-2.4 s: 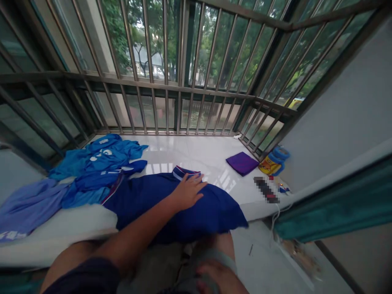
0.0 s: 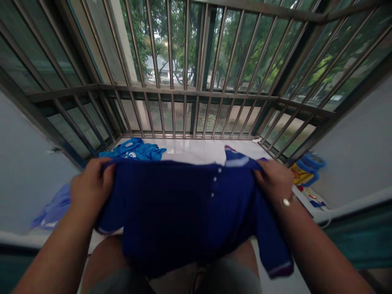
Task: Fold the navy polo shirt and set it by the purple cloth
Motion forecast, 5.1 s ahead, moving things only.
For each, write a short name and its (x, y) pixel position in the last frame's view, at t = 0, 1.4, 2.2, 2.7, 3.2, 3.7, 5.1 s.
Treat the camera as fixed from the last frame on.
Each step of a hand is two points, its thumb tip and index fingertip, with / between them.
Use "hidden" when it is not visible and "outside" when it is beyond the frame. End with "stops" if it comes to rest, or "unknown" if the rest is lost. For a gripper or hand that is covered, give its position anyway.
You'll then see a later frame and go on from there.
navy polo shirt: (187, 212) (199, 194) (200, 196) (201, 196) (197, 198) (192, 199) (204, 197)
blue Yantai marathon T-shirt: (129, 182) (129, 182) (118, 182) (122, 181) stops
left hand: (109, 166)/(108, 161) (166, 174)/(161, 176) (150, 170)/(148, 168) (178, 196)/(179, 193) (167, 189)/(172, 186) (161, 189)/(164, 188) (201, 175)/(198, 177)
right hand: (251, 165)/(253, 164) (208, 195)/(212, 186) (209, 195)/(212, 186) (211, 192)/(212, 186) (183, 165)/(185, 163) (174, 158)/(173, 153) (243, 169)/(240, 168)

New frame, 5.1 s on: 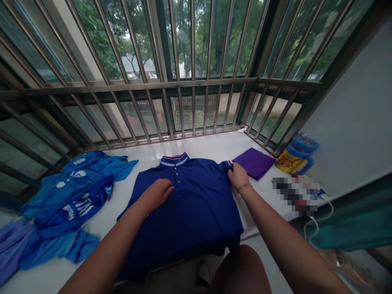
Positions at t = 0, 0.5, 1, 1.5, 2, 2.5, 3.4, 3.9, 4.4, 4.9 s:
navy polo shirt: (187, 211) (180, 216) (185, 213) (185, 211) (186, 215) (179, 213) (173, 223) (177, 214) (174, 213) (176, 222)
left hand: (175, 186)/(174, 188) (201, 181)/(193, 176) (202, 170)/(194, 169) (212, 160)/(208, 156) (196, 184)/(196, 179) (154, 214)/(153, 200) (148, 178)/(150, 173) (150, 171)/(148, 167) (146, 173)/(149, 171) (137, 185)/(140, 183)
right hand: (227, 167)/(224, 166) (208, 221)/(207, 220) (221, 193)/(218, 191) (227, 195)/(221, 190) (211, 205)/(210, 193) (207, 212)/(206, 195) (160, 194)/(165, 192) (186, 161)/(190, 159) (184, 160)/(185, 158) (201, 178)/(201, 175)

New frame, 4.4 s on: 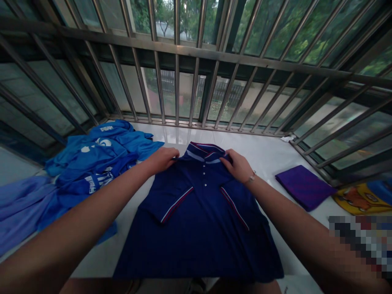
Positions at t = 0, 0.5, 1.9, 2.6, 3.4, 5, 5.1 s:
navy polo shirt: (199, 219) (200, 230) (194, 223) (196, 235) outside (209, 214) (209, 211)
left hand: (173, 161)/(177, 160) (163, 173)/(165, 170) (138, 240)/(142, 222) (121, 278)/(113, 288) outside (144, 236)/(152, 217) (141, 222)/(146, 210)
right hand: (221, 160)/(221, 157) (237, 188)/(236, 183) (259, 241)/(260, 245) outside/(271, 292) outside (269, 227)/(265, 216) (270, 217)/(273, 215)

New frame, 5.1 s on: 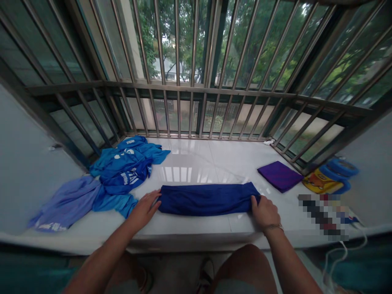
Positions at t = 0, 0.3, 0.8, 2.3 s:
navy polo shirt: (208, 199) (216, 196) (203, 195) (213, 156)
left hand: (160, 202)/(162, 196) (158, 198)/(160, 195) (157, 198)/(158, 190) (177, 175)/(170, 167)
right hand: (252, 196)/(256, 196) (257, 182)/(260, 181) (168, 218)/(166, 201) (212, 150)/(214, 149)

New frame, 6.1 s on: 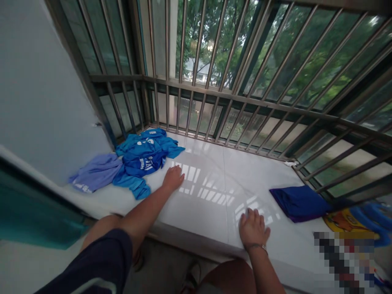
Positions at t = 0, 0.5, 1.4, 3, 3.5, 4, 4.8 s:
blue Yantai marathon T-shirt: (142, 167) (141, 169) (180, 216) (161, 265) (161, 266) (191, 224) (197, 200)
left hand: (182, 174)/(181, 171) (147, 176)/(147, 172) (164, 213)/(167, 200) unknown
right hand: (244, 214)/(247, 208) (244, 215)/(247, 208) (196, 238)/(195, 226) outside/(174, 288) outside/(241, 292) (283, 170)/(278, 167) (200, 242)/(204, 228)

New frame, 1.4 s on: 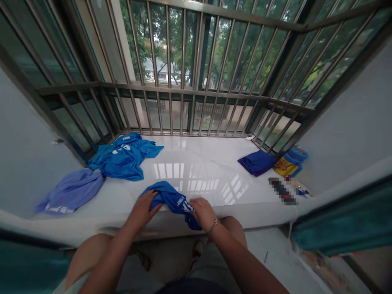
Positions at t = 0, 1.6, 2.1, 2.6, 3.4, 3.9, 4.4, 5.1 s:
blue Yantai marathon T-shirt: (173, 201) (165, 230) (165, 231) (181, 195) (185, 185) (185, 191) stops
right hand: (190, 212)/(188, 204) (184, 292)/(179, 241) (227, 223)/(224, 223) (235, 138)/(232, 137) (194, 214)/(196, 203) (203, 183)/(206, 175) (203, 183)/(206, 176) unknown

